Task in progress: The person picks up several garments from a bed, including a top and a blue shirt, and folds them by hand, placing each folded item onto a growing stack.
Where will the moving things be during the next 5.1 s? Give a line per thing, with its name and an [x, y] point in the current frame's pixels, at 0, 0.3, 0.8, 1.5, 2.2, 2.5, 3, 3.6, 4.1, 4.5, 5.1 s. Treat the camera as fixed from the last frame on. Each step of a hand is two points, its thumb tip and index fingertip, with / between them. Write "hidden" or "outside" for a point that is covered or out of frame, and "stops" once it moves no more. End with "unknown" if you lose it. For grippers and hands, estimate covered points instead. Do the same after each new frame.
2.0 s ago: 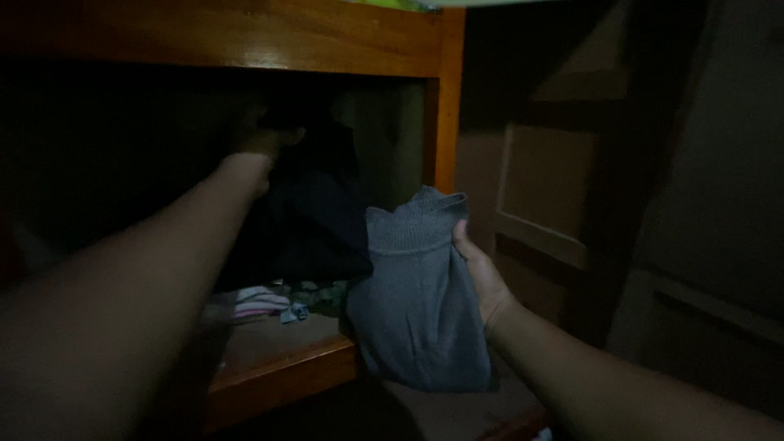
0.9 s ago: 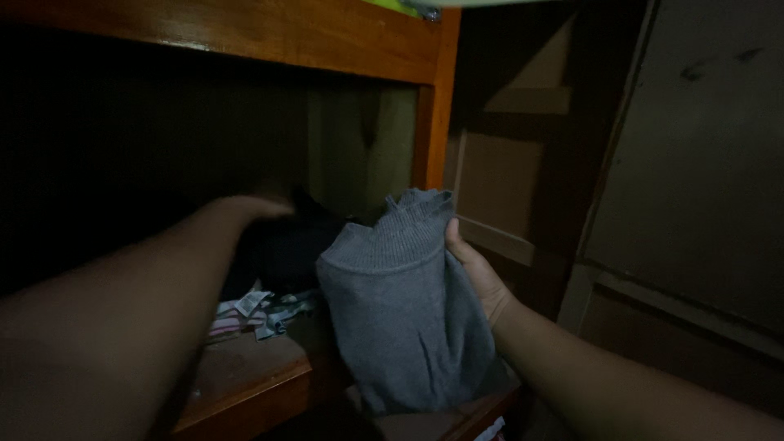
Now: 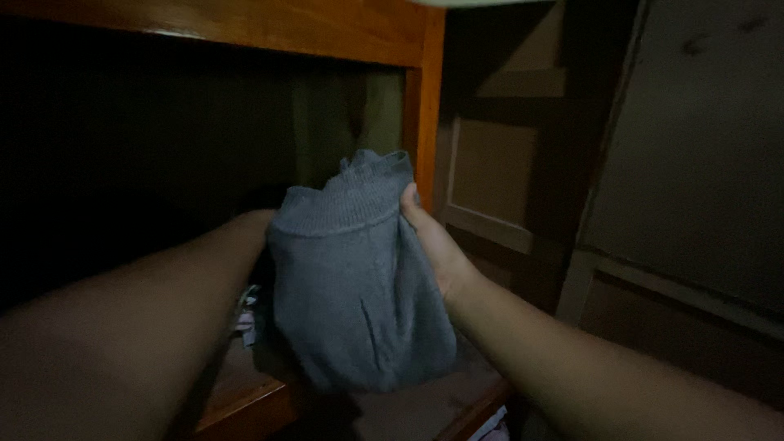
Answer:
folded gray knit garment: [359, 282] [360, 297] [307, 277] [173, 265] [90, 272] [82, 276] [85, 272] [57, 278] [82, 270] [105, 279] [28, 328]
left hand: [342, 219]/[339, 217] [297, 206]/[287, 207] [282, 203]/[273, 214] [94, 190]/[83, 201] [2, 211]/outside [30, 265]/outside [30, 292]/[5, 288] [87, 274]/[77, 256] [107, 247]/[93, 232] [117, 258]/[103, 249] [65, 318]/[21, 320]
right hand: [411, 183]/[368, 209] [408, 192]/[360, 225] [368, 169]/[310, 202] [213, 178]/[174, 198] [148, 194]/[143, 205] [134, 239]/[136, 242] [152, 257]/[151, 269] [92, 244]/[107, 244] [43, 219]/[55, 239] [99, 254]/[133, 267] [79, 425]/[83, 309]

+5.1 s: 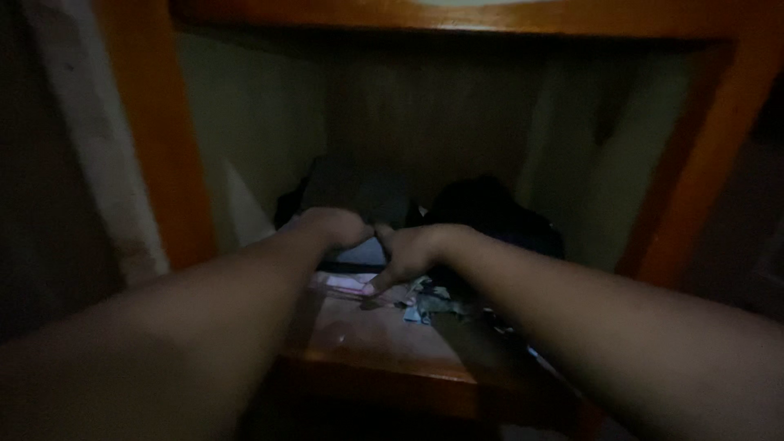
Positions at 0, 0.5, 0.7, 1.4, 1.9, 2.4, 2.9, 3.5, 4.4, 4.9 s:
left hand: [376, 226]/[357, 219] [361, 312]/[354, 241] [352, 304]/[327, 240] [322, 222]/[328, 209] [312, 210]/[297, 216] [427, 271]/[406, 237] [501, 310]/[516, 238] [616, 372]/[610, 361] unknown
right hand: [367, 296]/[386, 224] [379, 356]/[390, 277] [402, 391]/[413, 337] [431, 311]/[430, 298] [401, 326]/[407, 303] [427, 324]/[426, 302] [502, 329]/[516, 310] [590, 407]/[590, 395] unknown

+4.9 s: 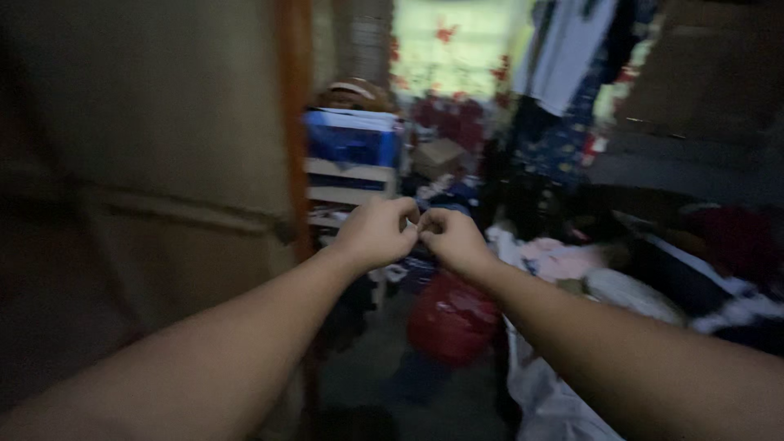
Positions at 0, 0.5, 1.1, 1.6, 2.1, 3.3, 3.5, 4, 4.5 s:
left hand: [413, 229]/[413, 219] [534, 252]/[542, 241] [724, 299]/[732, 290] outside outside outside outside outside outside
right hand: [423, 236]/[421, 233] [562, 265]/[557, 255] [736, 319]/[737, 310] outside outside outside outside outside outside

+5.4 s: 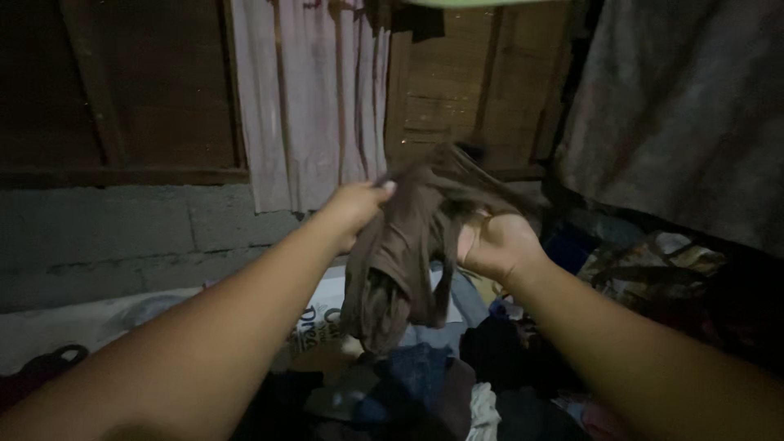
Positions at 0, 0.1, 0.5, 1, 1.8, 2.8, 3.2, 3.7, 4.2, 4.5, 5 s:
brown top with white elastic band: [404, 239] [403, 234] [389, 238] [397, 236] [385, 260] [408, 275] [408, 256] [395, 247] [367, 237] [360, 264] [335, 243]
left hand: [395, 182]/[398, 196] [379, 165]/[391, 191] [395, 155]/[405, 184] [284, 196]/[295, 204] [369, 120]/[369, 101] [350, 209]/[351, 167] [345, 182]/[346, 173] [410, 141]/[393, 93] [379, 141]/[374, 93] [382, 139]/[378, 87] [363, 159]/[368, 136]
right hand: [476, 192]/[438, 186] [519, 188]/[454, 188] [414, 190]/[405, 201] [493, 143]/[503, 135] [448, 195]/[442, 173] [450, 168]/[450, 171] [455, 170]/[479, 113] [414, 161]/[401, 87] [409, 135]/[386, 72] [420, 102]/[411, 73] [405, 83]/[393, 66]

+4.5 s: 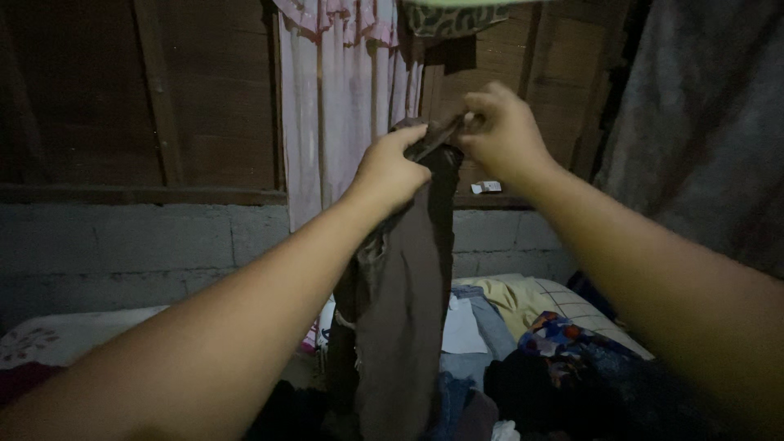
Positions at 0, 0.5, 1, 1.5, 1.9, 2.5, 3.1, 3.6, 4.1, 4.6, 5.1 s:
brown top with white elastic band: [398, 288] [378, 267] [379, 283] [382, 285] [387, 285] [411, 288] [397, 281] [397, 284] [423, 286] [445, 280] [403, 260]
left hand: [426, 171]/[424, 123] [407, 189]/[412, 167] [406, 188]/[411, 173] [418, 192]/[424, 169] [427, 190]/[442, 147] [437, 115]/[420, 130] [419, 116]/[423, 122] [426, 111]/[427, 121] [445, 105]/[444, 121] [414, 271]/[421, 251] [398, 182]/[405, 188]
right hand: [464, 137]/[456, 111] [450, 121]/[439, 106] [431, 134]/[421, 109] [428, 129]/[433, 119] [438, 136]/[446, 103] [440, 143]/[443, 108] [442, 138]/[437, 122] [445, 144]/[449, 137] [450, 126]/[460, 118] [511, 68]/[521, 65] [519, 76]/[523, 73]

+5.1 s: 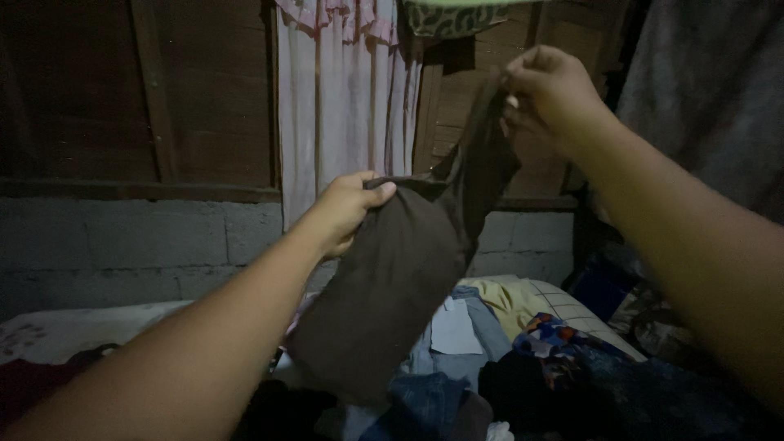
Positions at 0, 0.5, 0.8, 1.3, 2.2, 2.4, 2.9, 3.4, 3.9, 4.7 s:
brown top with white elastic band: [398, 263] [405, 295] [393, 283] [409, 281] [426, 279] [426, 269] [410, 263] [413, 274] [415, 277] [421, 266]
left hand: [392, 185]/[399, 191] [375, 166]/[383, 168] [372, 186]/[378, 170] [362, 180]/[375, 173] [397, 171]/[414, 194] [401, 167]/[403, 184] [383, 150]/[404, 143] [410, 163]/[418, 156] [407, 175]/[417, 161] [407, 185]/[404, 158]
right hand: [514, 77]/[518, 74] [467, 213]/[426, 241] [447, 199]/[434, 256] [437, 209]/[432, 175] [451, 203]/[463, 166] [458, 202]/[454, 157] [452, 191]/[449, 160] [464, 183]/[451, 173] [452, 191]/[448, 189] [466, 189]/[468, 162]

